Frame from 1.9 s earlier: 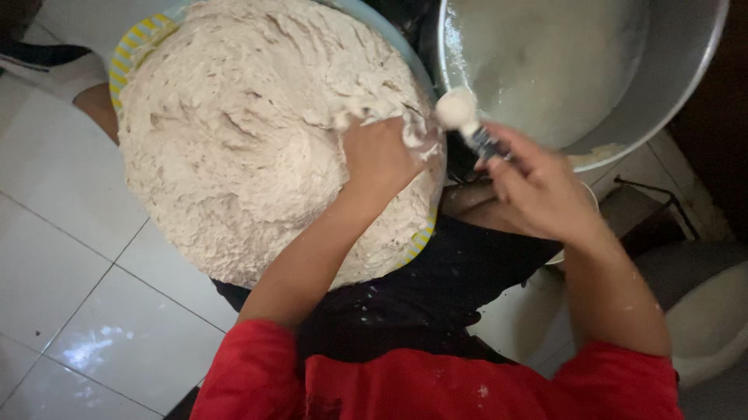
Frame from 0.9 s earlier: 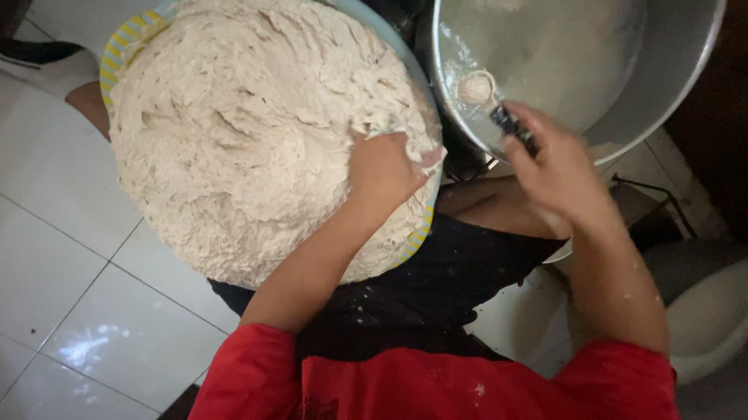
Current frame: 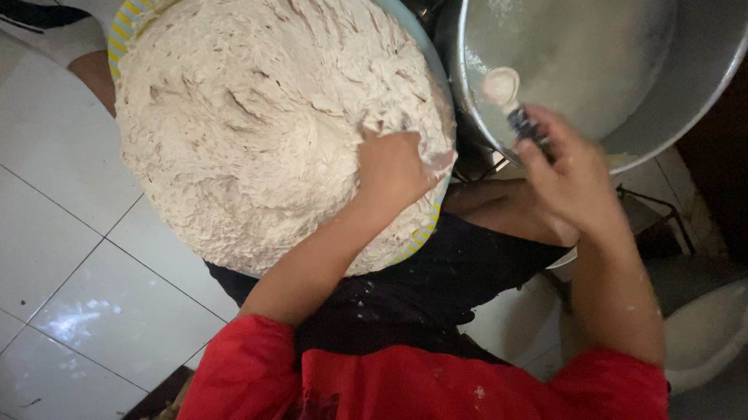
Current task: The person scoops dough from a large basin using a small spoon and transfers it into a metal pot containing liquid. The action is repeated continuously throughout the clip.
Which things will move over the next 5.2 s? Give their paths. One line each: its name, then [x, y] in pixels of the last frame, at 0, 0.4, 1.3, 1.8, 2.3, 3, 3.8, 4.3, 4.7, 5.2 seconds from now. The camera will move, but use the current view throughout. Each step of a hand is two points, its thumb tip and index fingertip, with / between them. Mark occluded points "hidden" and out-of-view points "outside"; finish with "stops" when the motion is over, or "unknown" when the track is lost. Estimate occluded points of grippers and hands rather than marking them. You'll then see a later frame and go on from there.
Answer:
small spoon with black handle: [514, 112] [499, 133] [549, 75] hidden hidden [340, 294] [436, 204] [486, 139] [541, 69] [448, 132]
left hand: [451, 157]/[414, 158] [447, 147]/[415, 153] [361, 181]/[351, 140] [264, 286]/[275, 232] [286, 288]/[293, 235] [341, 222]/[346, 183] [334, 223]/[324, 214] [372, 179]/[369, 164] [410, 128]/[380, 124] [424, 138]/[403, 126]
right hand: [527, 148]/[525, 117] [515, 170]/[512, 139] [555, 108]/[561, 81] unknown

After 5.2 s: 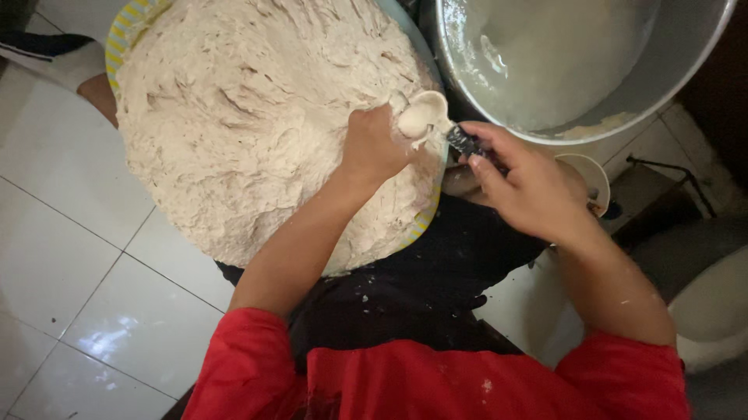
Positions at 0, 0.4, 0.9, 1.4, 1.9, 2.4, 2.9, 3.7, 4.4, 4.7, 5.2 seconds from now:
small spoon with black handle: [450, 129] [507, 86] [452, 135] [515, 79] [454, 136] [491, 80] [522, 45] [490, 93] [450, 133] [499, 88] [459, 124]
left hand: [426, 136]/[403, 125] [433, 137]/[401, 130] [434, 139]/[408, 126] [431, 146]/[403, 136] [432, 140]/[411, 126] [390, 113]/[349, 95] [424, 124]/[397, 121] [434, 123]/[401, 117] [432, 125]/[415, 117] [437, 137]/[404, 130] [437, 132]/[410, 124]
right hand: [474, 162]/[467, 126] [519, 121]/[516, 85] [479, 163]/[472, 129] [525, 110]/[529, 73] [476, 168]/[472, 134] [508, 112]/[500, 83] [535, 68]/[542, 43] [506, 127]/[499, 93] [473, 163]/[458, 129] [512, 124]/[506, 85] [481, 157]/[476, 117]

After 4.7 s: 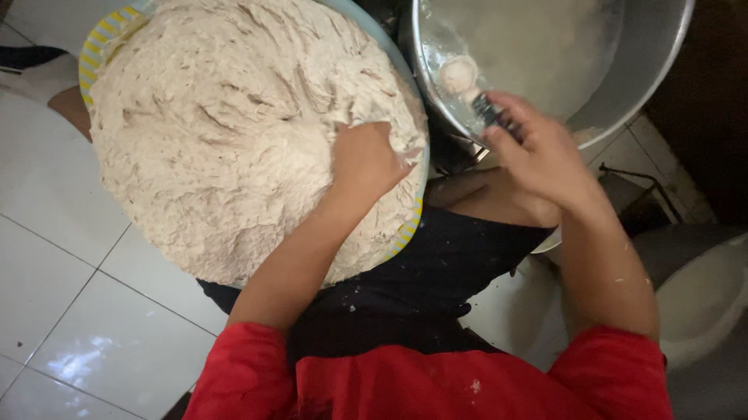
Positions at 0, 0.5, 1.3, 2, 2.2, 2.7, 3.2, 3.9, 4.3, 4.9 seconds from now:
small spoon with black handle: [479, 102] [442, 136] [493, 96] [479, 96] [497, 82] [434, 155] [511, 73] [505, 118] [507, 81] [490, 97]
left hand: [421, 149]/[390, 143] [422, 144]/[396, 136] [420, 146]/[389, 144] [409, 165]/[390, 153] [418, 155]/[397, 146] [411, 149]/[407, 136] [326, 206]/[315, 194] [326, 283]/[327, 246] [373, 184]/[364, 166] [413, 127]/[388, 120]
right hand: [492, 136]/[485, 99] [465, 168]/[458, 130] [504, 128]/[497, 99] [489, 127]/[486, 95] [505, 107]/[510, 75] [455, 178]/[445, 157] [523, 98]/[521, 75] [516, 149]/[522, 123] [521, 110]/[526, 87] [501, 126]/[492, 107]

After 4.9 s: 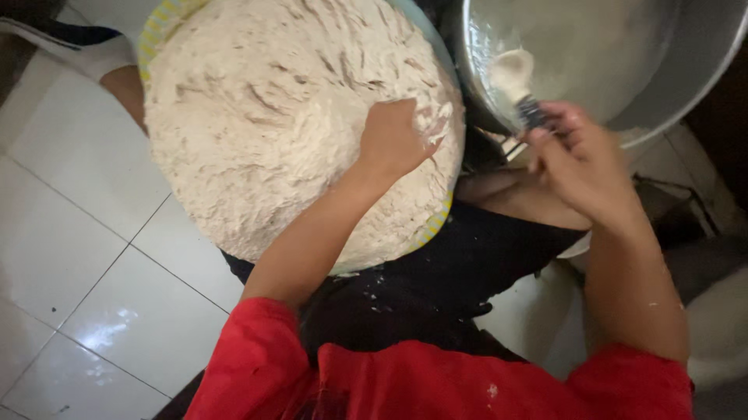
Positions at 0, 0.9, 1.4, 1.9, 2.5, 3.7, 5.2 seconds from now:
small spoon with black handle: [525, 104] [547, 83] [469, 143] [552, 85] [476, 136] [460, 136] [541, 83]
left hand: [443, 129]/[418, 121] [447, 135]/[413, 132] [444, 138]/[429, 127] [450, 144]/[418, 138] [450, 150]/[432, 130] [443, 127]/[428, 118] [447, 130]/[422, 121]
right hand: [535, 133]/[526, 113] [551, 106]/[556, 72] [488, 173]/[476, 138] [557, 113]/[562, 77] [502, 164]/[488, 131] [485, 165]/[478, 133] [547, 112]/[550, 78]

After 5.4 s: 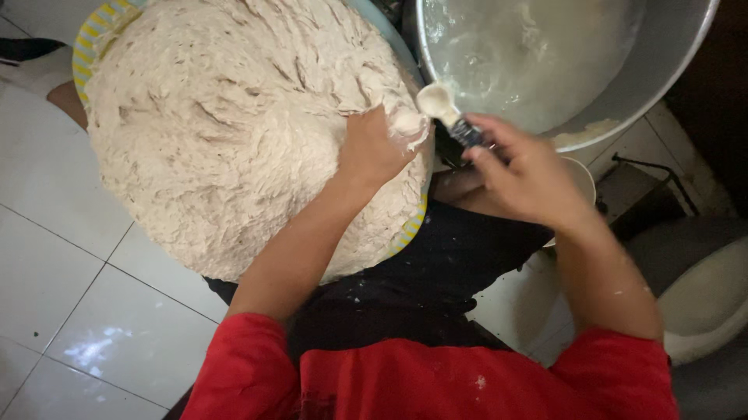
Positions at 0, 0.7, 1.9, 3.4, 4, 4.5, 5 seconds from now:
small spoon with black handle: [456, 124] [499, 61] [507, 77] [454, 136] [504, 60] [448, 130] [503, 76]
left hand: [424, 129]/[404, 117] [422, 149]/[398, 127] [437, 133]/[407, 129] [433, 137]/[413, 118] [431, 132]/[405, 135] [433, 124]/[416, 116] [438, 138]/[408, 134]
right hand: [476, 154]/[468, 117] [508, 88]/[512, 52] [516, 98]/[516, 64] [478, 159]/[463, 133] [514, 86]/[519, 55] [473, 161]/[461, 128] [518, 100]/[516, 65]

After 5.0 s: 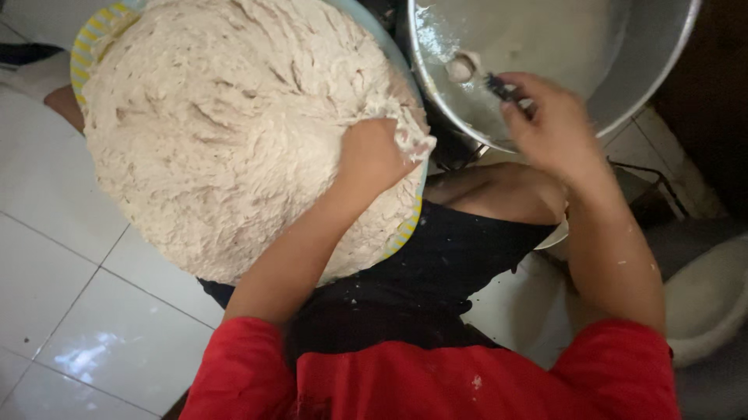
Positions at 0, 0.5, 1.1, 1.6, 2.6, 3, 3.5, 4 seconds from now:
small spoon with black handle: [491, 82] [430, 147] [496, 92] [442, 147] [447, 140] [506, 65] [483, 132] [551, 66]
left hand: [428, 143]/[399, 139] [414, 137]/[401, 129] [425, 146]/[399, 139] [416, 150]/[398, 139] [411, 177]/[404, 169] [316, 171]/[297, 145] [298, 284]/[293, 223] [352, 137]/[324, 129]
right hand: [506, 106]/[503, 71] [457, 173]/[441, 142] [506, 124]/[503, 94] [472, 171]/[456, 141] [472, 168]/[459, 135] [519, 103]/[513, 74] [488, 161]/[490, 130] [557, 95]/[564, 63]

